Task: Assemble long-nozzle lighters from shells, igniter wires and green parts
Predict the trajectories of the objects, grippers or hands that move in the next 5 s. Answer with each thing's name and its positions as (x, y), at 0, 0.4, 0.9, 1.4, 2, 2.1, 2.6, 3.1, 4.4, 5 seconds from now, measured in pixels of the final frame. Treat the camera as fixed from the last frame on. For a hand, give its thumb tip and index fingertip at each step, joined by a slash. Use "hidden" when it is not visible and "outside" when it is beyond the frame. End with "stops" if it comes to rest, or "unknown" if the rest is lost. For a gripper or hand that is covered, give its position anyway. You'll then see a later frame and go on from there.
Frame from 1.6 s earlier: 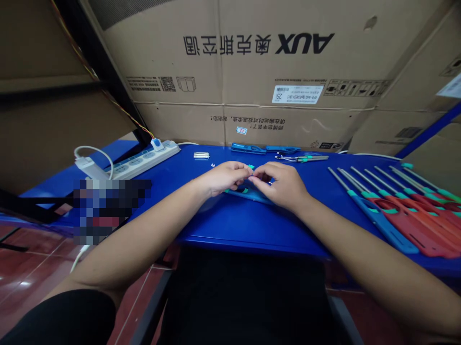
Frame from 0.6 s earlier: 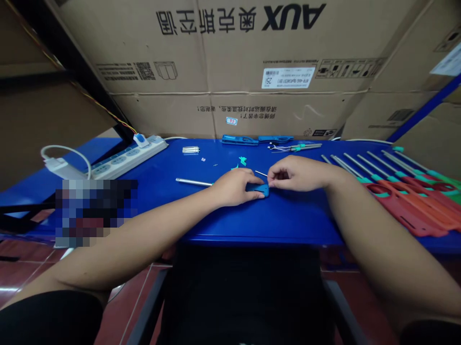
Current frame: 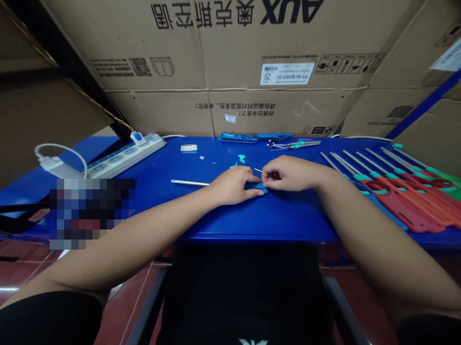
small screwdriver with red and clear handle: (271, 175) (271, 175) (271, 175) (271, 175) (282, 176) (287, 165) (266, 159) (261, 161) stops
left hand: (264, 194)/(264, 185) (260, 193)/(260, 185) (258, 193)/(258, 185) (258, 193)/(258, 185) (256, 192)/(261, 181) (256, 191)/(261, 180) (256, 191)/(260, 181) (256, 191)/(260, 181) (261, 185)/(260, 187) (262, 178)/(266, 177)
right hand: (268, 186)/(268, 188) (269, 184)/(260, 185) (268, 189)/(259, 189) (267, 192)/(262, 192) (294, 177)/(296, 176) (297, 165)/(297, 163) (281, 150)/(269, 157) (276, 150)/(264, 158) (246, 149)/(273, 158) (257, 151)/(279, 153)

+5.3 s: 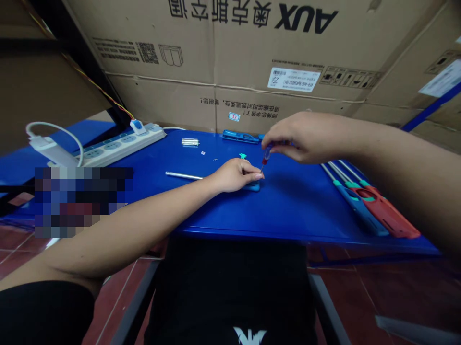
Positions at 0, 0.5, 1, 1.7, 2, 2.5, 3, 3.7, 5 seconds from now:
blue long-nozzle lighter: (228, 183) (228, 183) (227, 182) (227, 184) (227, 183) (225, 185) (226, 184) (227, 184) (221, 164)
left hand: (262, 176)/(263, 179) (261, 180)/(262, 183) (259, 181)/(261, 184) (260, 182)/(258, 188) (260, 183)/(260, 186) (261, 189)/(261, 184) (260, 197)/(261, 180) (258, 196)/(259, 184) (223, 166)/(231, 154)
right hand: (269, 152)/(264, 152) (269, 155)/(265, 155) (268, 155)/(267, 157) (255, 156)/(273, 156) (269, 158)/(263, 160) (254, 152)/(276, 158) (262, 157)/(270, 156) (274, 155)/(266, 165) (232, 174)/(222, 160)

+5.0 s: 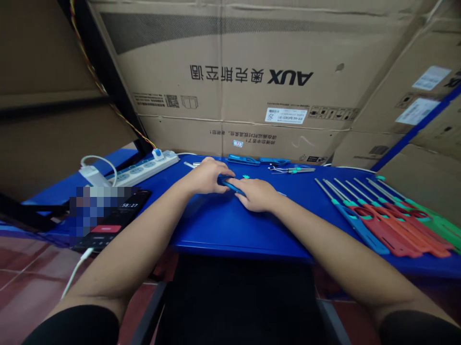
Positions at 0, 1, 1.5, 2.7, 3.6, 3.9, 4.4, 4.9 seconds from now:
blue long-nozzle lighter: (228, 184) (286, 140) (318, 201) hidden hidden (343, 205) stops
blue lighter shell half: (243, 159) (243, 159) (243, 159) (243, 156) (256, 206) (253, 211) stops
metal nozzle with igniter wires: (292, 172) (292, 172) (292, 172) (292, 172) (297, 174) (289, 168) (266, 179) (269, 179)
left hand: (229, 185)/(236, 175) (235, 161)/(236, 184) (214, 158)/(217, 166) (234, 156)/(233, 156) (234, 204)/(236, 206) (251, 193)/(252, 183) (260, 184)/(259, 177) (264, 183)/(263, 179)
right hand: (237, 192)/(228, 179) (279, 155)/(281, 147) (317, 207)/(320, 199) (309, 175)/(312, 171) (293, 174)/(291, 173) (288, 170)/(285, 167) (266, 184)/(263, 178) (270, 183)/(267, 177)

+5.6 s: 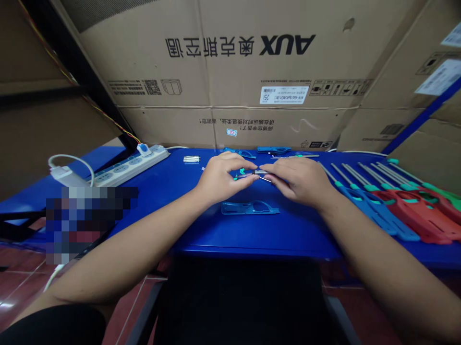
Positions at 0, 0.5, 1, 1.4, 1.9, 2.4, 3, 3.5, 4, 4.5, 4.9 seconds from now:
metal nozzle with igniter wires: (265, 172) (266, 171) (266, 175) (266, 176) (265, 174) (270, 186) (273, 196) (274, 194) (273, 190) (278, 203) (280, 210)
left hand: (259, 176)/(258, 170) (256, 173)/(258, 169) (258, 177)/(261, 174) (258, 177)/(259, 173) (253, 175)/(260, 171) (260, 184)/(259, 188) (270, 197)/(265, 203) (270, 194)/(263, 202) (269, 189)/(259, 199) (271, 201)/(268, 203) (275, 210)/(271, 209)
right hand: (268, 177)/(260, 169) (272, 174)/(266, 171) (271, 178)/(264, 175) (270, 179)/(263, 177) (268, 177)/(262, 176) (276, 190)/(264, 186) (277, 199)/(265, 197) (278, 197)/(265, 197) (278, 195)/(264, 191) (281, 204)/(272, 203) (284, 210)/(276, 211)

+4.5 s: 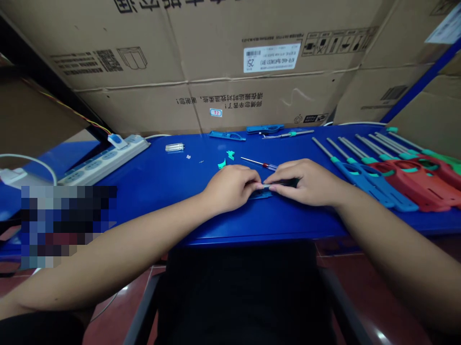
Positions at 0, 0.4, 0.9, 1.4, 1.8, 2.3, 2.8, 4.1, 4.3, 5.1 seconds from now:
blue lighter shell half: (245, 195) (247, 198) (250, 198) (251, 197) (251, 196) (251, 196) (246, 197) (240, 201) stops
metal nozzle with igniter wires: (269, 186) (272, 193) (273, 194) (274, 193) (274, 193) (273, 194) (273, 193) (270, 197) stops
left hand: (262, 185)/(258, 187) (266, 193)/(262, 194) (266, 202)/(267, 196) (266, 203)/(268, 194) (266, 204)/(266, 191) (264, 205)/(262, 194) (249, 205)/(245, 198) (258, 217)/(262, 214) (230, 183)/(238, 181) (234, 203)/(242, 202)
right hand: (272, 187)/(262, 187) (276, 193)/(267, 195) (277, 192)/(268, 194) (277, 191)/(268, 193) (277, 191)/(268, 193) (276, 193)/(269, 195) (276, 193)/(272, 198) (271, 196)/(267, 200) stops

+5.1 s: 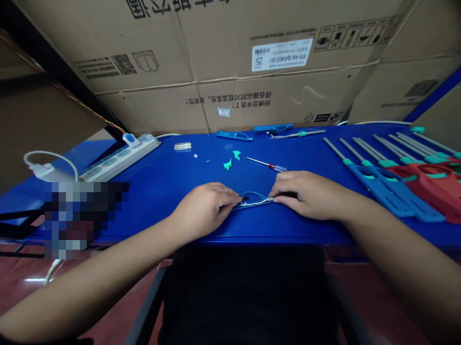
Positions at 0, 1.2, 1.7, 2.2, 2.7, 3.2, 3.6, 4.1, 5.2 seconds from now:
metal nozzle with igniter wires: (273, 199) (271, 199) (271, 200) (271, 200) (267, 203) (261, 206) stops
left hand: (237, 203)/(245, 203) (240, 205)/(238, 204) (242, 201)/(242, 204) (255, 230)/(254, 230) (244, 214)/(250, 213) (241, 213)/(245, 213) (236, 215)/(243, 214) (231, 212)/(239, 206) (233, 212)/(236, 215)
right hand: (276, 198)/(271, 202) (273, 199)/(264, 200) (274, 200)/(264, 202) (274, 200)/(264, 203) (271, 207)/(264, 205) (265, 206)/(260, 209) (266, 207)/(260, 209) (265, 207)/(259, 210) (264, 209)/(252, 210)

